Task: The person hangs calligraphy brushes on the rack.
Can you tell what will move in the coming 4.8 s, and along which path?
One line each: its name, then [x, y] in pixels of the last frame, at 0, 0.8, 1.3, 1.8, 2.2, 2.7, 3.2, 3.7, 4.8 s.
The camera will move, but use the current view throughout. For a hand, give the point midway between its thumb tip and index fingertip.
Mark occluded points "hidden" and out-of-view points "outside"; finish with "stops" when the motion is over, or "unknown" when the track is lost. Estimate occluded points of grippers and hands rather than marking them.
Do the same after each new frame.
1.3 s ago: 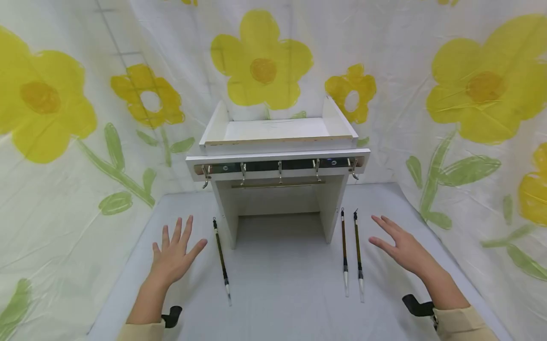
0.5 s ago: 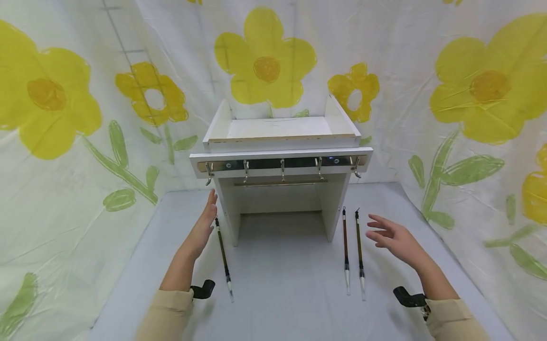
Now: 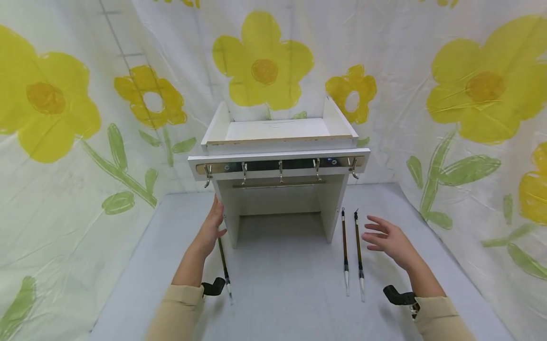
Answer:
brown calligraphy brush: [359, 254] [359, 254] [359, 254] [359, 253] [366, 253] [367, 240] [368, 226] [357, 228] [341, 236]
right hand: [361, 225] [359, 234] [354, 236] [357, 236] [362, 234] [362, 219] [360, 210] [345, 215] [320, 224]

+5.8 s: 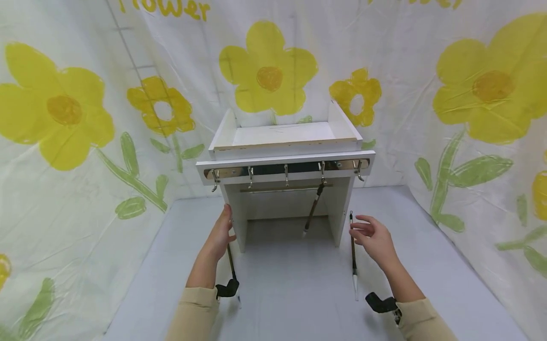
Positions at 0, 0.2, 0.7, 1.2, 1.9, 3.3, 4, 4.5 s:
reddish-brown calligraphy brush: [354, 256] [354, 256] [353, 255] [361, 240] [370, 209] [303, 246] [292, 220] [292, 220]
right hand: [348, 225] [350, 237] [352, 242] [355, 230] [363, 206] [294, 239] [303, 226] [358, 193]

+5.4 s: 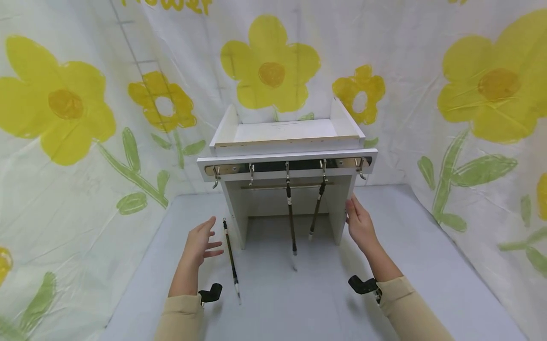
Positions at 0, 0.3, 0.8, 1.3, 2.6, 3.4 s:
olive-brown calligraphy brush: [232, 260] [232, 260] [231, 260] [226, 260] [225, 218] [253, 240]
left hand: [211, 219] [216, 235] [224, 247] [222, 247] [224, 217] [250, 233]

